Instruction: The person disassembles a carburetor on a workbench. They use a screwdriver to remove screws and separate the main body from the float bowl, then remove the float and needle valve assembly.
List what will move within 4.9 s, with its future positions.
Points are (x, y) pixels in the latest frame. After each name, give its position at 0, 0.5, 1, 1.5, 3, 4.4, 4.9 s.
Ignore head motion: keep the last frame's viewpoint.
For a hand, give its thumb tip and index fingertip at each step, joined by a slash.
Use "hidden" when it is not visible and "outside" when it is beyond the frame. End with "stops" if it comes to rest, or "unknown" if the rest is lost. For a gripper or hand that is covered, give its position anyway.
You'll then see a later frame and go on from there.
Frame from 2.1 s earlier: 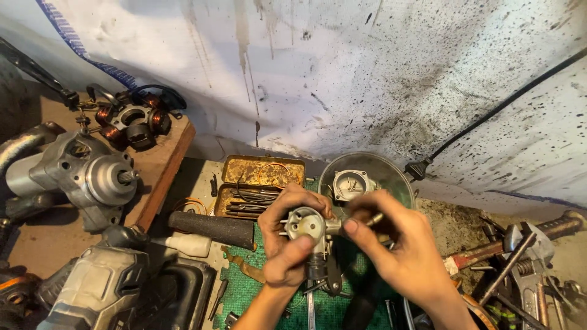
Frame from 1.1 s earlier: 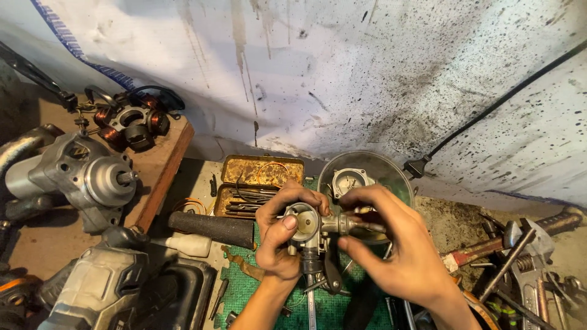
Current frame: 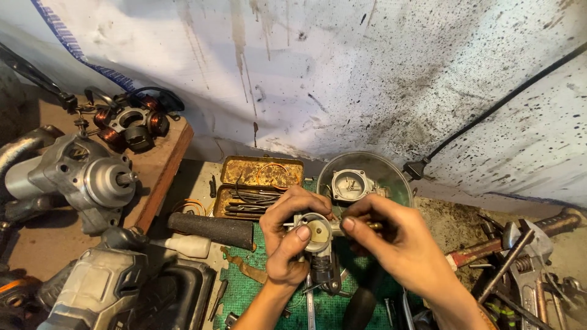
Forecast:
gray metal carburetor body: (317, 238) (316, 236) (313, 235) (305, 228) (306, 227) (302, 228) (270, 217)
carburetor cap with bent metal tube: (358, 226) (343, 229) (355, 224) (372, 224) (378, 217) stops
metal coil spring: hidden hidden hidden (350, 222) (345, 230) (351, 240) (417, 240)
left hand: (305, 235)/(325, 208) (304, 231)/(324, 207) (299, 231)/(320, 204) (286, 221)/(310, 197) (290, 214)/(315, 197) (283, 211)/(315, 201) (236, 193)/(270, 186)
right hand: (347, 225)/(345, 223) (353, 243)/(355, 240) (343, 236)/(346, 218) (361, 239)/(360, 208) (407, 250)/(400, 237) (368, 249)/(372, 230) (424, 246)/(433, 229)

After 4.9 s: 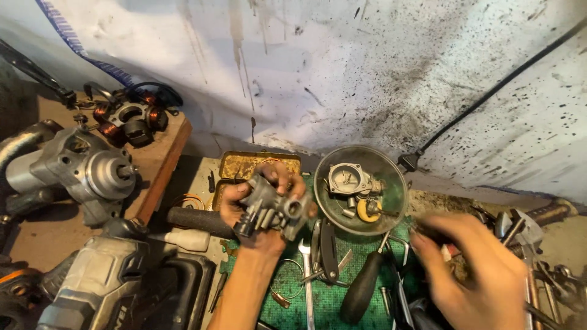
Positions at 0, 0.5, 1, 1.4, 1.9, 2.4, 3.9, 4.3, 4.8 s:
gray metal carburetor body: (271, 209) (295, 216) (314, 224) (322, 229) (326, 235) (313, 232) (306, 218) (304, 231) (303, 231)
metal coil spring: (415, 229) (369, 216) hidden hidden hidden hidden (355, 222) stops
cylindrical throttle slide with needle: hidden hidden hidden hidden hidden hidden (399, 226) (394, 227) (376, 220)
left hand: (238, 186)/(271, 179) (267, 188)/(301, 187) (296, 207)/(327, 199) (302, 210)/(337, 205) (307, 205)/(344, 204) (299, 224)/(321, 211) (268, 183)/(309, 193) (262, 191)/(302, 212) (265, 187)/(307, 209)
right hand: (422, 236)/(431, 218) (373, 224)/(376, 205) (335, 252)/(342, 231) (345, 249)/(357, 239) (361, 252)/(385, 255) (351, 265)/(360, 235) (391, 249)/(409, 228) (392, 238)/(406, 212) (386, 223)/(389, 208)

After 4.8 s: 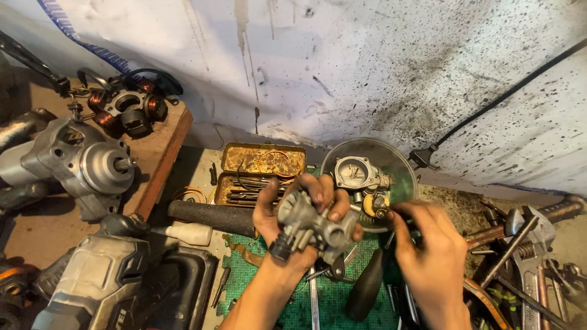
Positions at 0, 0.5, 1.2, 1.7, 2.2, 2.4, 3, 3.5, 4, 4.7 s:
gray metal carburetor body: (309, 225) (308, 228) (329, 251) (326, 239) (341, 237) (350, 241) (354, 258) (353, 228) (376, 213) (357, 187)
left hand: (269, 180)/(314, 203) (260, 177)/(312, 213) (308, 237)/(349, 235) (312, 202)/(343, 220) (328, 215)/(348, 207) (333, 220)/(352, 206) (350, 229)/(356, 224) (321, 190)/(358, 188) (349, 191)/(380, 166) (317, 174)/(344, 161)
right hand: (395, 218)/(399, 203) (324, 291)/(336, 254) (360, 309)/(354, 256) (347, 300)/(347, 248) (371, 283)/(389, 271) (339, 282)/(359, 240) (334, 292)/(353, 247) (364, 271)/(389, 229) (400, 222)/(425, 193) (355, 233)/(377, 205)

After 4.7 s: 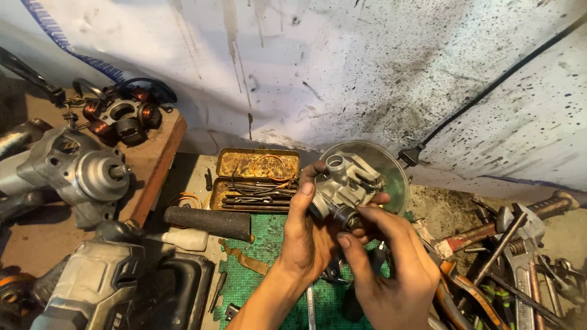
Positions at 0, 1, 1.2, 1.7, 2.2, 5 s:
gray metal carburetor body: (344, 190) (366, 206) (355, 209) (356, 217) (344, 212) (288, 177)
left hand: (305, 178)/(332, 164) (355, 226)/(359, 173) (352, 224)/(345, 173) (364, 231)/(367, 190) (326, 183)/(355, 183) (282, 158)/(267, 151)
right hand: (344, 234)/(364, 206) (412, 228)/(408, 228) (397, 229)/(391, 228) (382, 235)/(395, 208) (371, 225)/(376, 192) unknown

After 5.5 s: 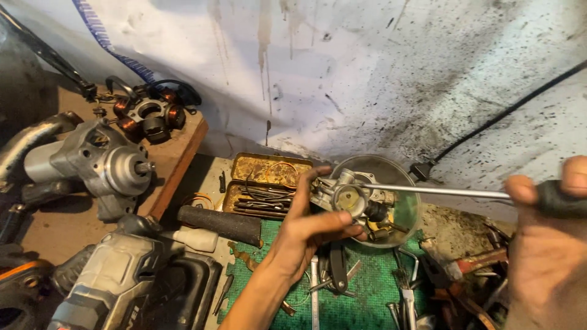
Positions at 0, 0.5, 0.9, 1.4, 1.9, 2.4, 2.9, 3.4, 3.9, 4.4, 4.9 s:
gray metal carburetor body: (347, 197) (363, 214) (376, 239) (375, 257) (395, 238) (384, 242) (383, 243) (381, 223) (380, 230) (385, 234) (379, 222)
long screwdriver with dark handle: hidden hidden (550, 108) (491, 113) (552, 84) (571, 109) (561, 110) (569, 103) (528, 109) (522, 111) (543, 118)
left hand: (343, 218)/(329, 171) (377, 230)/(359, 195) (388, 263)/(384, 223) (378, 276)/(393, 240) (397, 259)/(407, 230) (373, 260)/(405, 240) (371, 260)/(401, 246) (379, 247)/(397, 219) (375, 252)/(397, 230) (381, 257)/(397, 234) (378, 245)/(393, 216)

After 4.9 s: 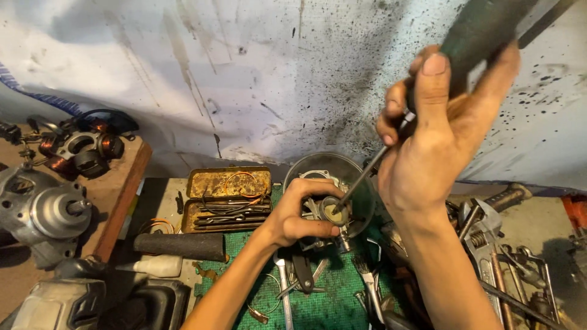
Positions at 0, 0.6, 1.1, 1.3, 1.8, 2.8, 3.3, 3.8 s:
gray metal carburetor body: (330, 215) (317, 220) (344, 222) (346, 223) (337, 221) (333, 200) stops
long screwdriver with dark handle: (417, 103) (356, 111) (440, 78) (429, 85) (395, 103) (438, 114) (448, 108) (465, 142)
left hand: (330, 238)/(344, 207) (318, 237)/(339, 200) (347, 247)/(362, 215) (352, 248)/(365, 217) (339, 240)/(352, 211) (359, 219)/(345, 191) (356, 219)/(344, 194) (352, 208)/(335, 181)
right hand: (434, 66)/(481, 28) (346, 119)/(350, 71) (474, 64)/(437, 60) (452, 57)/(494, 4) (383, 106)/outside (503, 98)/(438, 94) (526, 106)/(445, 102) (535, 107)/(497, 105)

